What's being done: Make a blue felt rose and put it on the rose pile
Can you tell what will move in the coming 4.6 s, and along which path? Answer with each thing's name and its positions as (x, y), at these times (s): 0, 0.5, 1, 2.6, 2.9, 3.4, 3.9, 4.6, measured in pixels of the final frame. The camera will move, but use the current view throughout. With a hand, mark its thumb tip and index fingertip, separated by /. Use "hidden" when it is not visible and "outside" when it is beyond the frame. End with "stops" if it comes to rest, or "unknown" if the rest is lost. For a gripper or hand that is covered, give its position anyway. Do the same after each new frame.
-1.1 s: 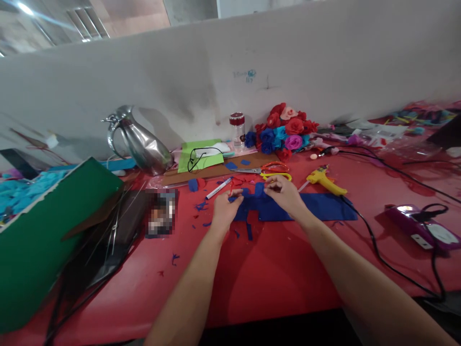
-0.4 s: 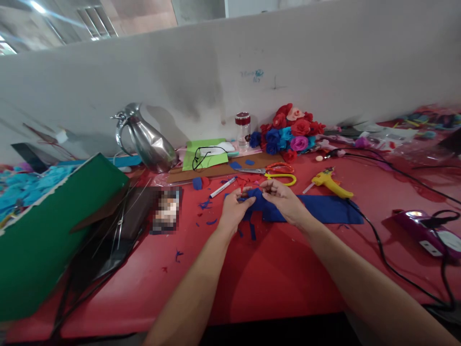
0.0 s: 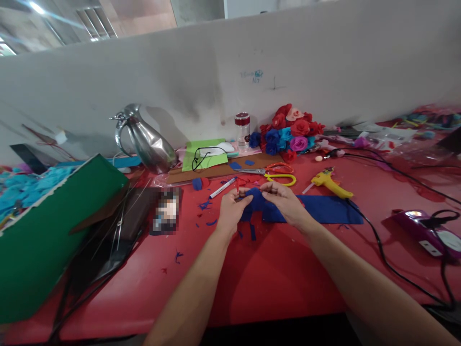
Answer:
small blue felt petal: (254, 195) (254, 195) (247, 196) (255, 196) (255, 195) (259, 201) (262, 216) (274, 246)
yellow hot glue gun: (329, 183) (329, 183) (329, 183) (329, 183) (329, 183) (329, 183) (339, 174) (412, 321)
left hand: (255, 198)/(253, 193) (253, 197)/(253, 192) (243, 197)/(246, 192) (256, 197)/(253, 197) (258, 195)/(251, 195) (260, 198)/(251, 198) (268, 211)/(261, 209) (268, 242)/(269, 245)
right hand: (261, 194)/(261, 190) (259, 194)/(261, 196) (262, 195)/(262, 198) (259, 200)/(256, 195) (253, 204)/(252, 206) unknown

